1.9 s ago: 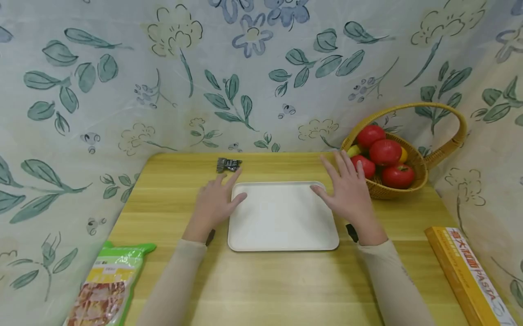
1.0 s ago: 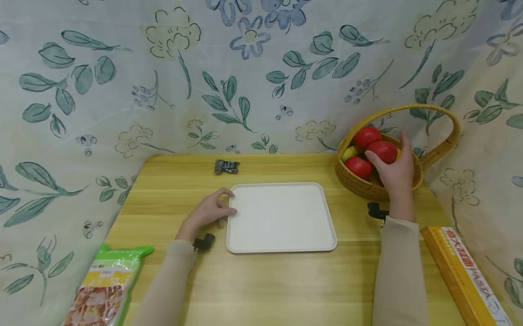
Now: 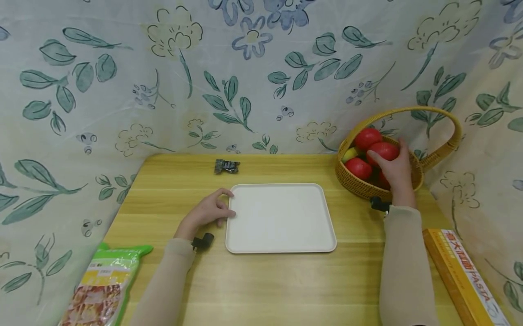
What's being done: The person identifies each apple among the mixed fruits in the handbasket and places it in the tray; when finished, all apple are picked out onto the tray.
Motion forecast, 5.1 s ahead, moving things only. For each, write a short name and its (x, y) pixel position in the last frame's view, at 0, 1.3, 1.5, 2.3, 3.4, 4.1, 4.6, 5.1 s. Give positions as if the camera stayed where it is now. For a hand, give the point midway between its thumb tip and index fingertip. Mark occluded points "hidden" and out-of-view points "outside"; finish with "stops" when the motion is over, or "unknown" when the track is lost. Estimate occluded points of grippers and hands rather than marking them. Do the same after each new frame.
red apple: (382, 154) (384, 155) (385, 156) (373, 155) (294, 178) (247, 191) stops
left hand: (237, 207) (238, 206) (238, 206) (237, 206) (237, 206) (235, 209) (235, 214) (234, 221)
right hand: (393, 143) (392, 145) (393, 146) (380, 150) (294, 174) (247, 188) (245, 189) (263, 178)

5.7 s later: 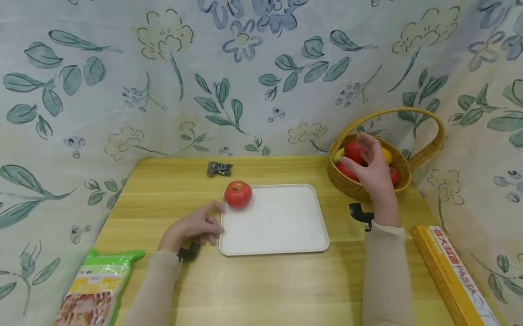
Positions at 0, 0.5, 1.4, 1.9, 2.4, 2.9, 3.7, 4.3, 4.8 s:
red apple: (392, 177) (392, 177) (392, 177) (377, 176) (376, 174) (376, 175) (379, 172) (364, 167) (323, 176)
right hand: (356, 146) (389, 151) (387, 155) (378, 165) (380, 168) (380, 169) (383, 162) (366, 159) (326, 172)

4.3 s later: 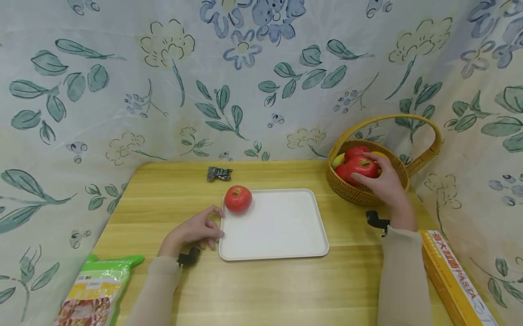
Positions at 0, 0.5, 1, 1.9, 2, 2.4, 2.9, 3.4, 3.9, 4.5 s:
red apple: (361, 171) (321, 180) (300, 193) (299, 197) stops
right hand: (364, 163) (325, 176) (304, 189) (301, 194) (301, 194) (303, 191) (345, 164) (371, 141) (372, 139) (368, 142)

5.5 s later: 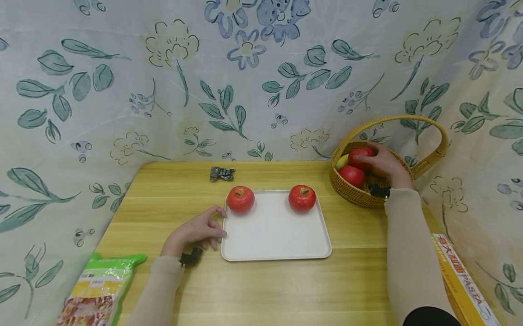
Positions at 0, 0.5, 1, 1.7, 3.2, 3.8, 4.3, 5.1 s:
red apple: (361, 158) (361, 158) (361, 160) (361, 159) (342, 167) (277, 205) (249, 232) (242, 236)
right hand: (368, 148) (368, 150) (368, 153) (367, 154) (351, 162) (284, 201) (251, 230) (247, 231)

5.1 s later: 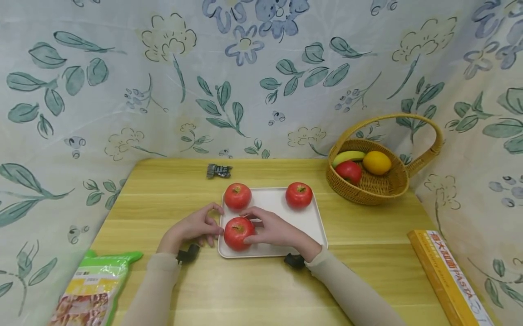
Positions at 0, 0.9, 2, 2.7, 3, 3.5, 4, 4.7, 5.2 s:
red apple: (349, 172) (349, 172) (349, 172) (349, 171) (349, 171) (349, 171) (350, 170) (356, 168) (358, 163)
right hand: (244, 229) (339, 163) (355, 162) (353, 165) (352, 166) (353, 166) (355, 163) (362, 157) (361, 158)

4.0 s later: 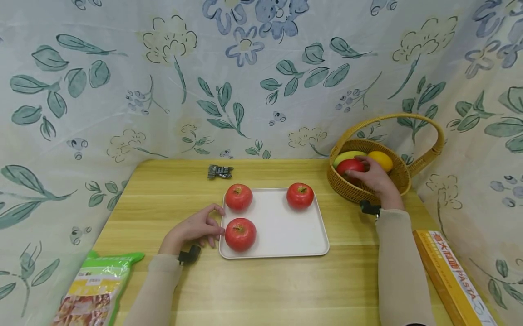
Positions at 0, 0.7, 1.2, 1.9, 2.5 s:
red apple: (351, 170) (357, 168) (359, 163) (333, 182) (312, 216)
right hand: (356, 163) (363, 157) (362, 158) (338, 179) (317, 215)

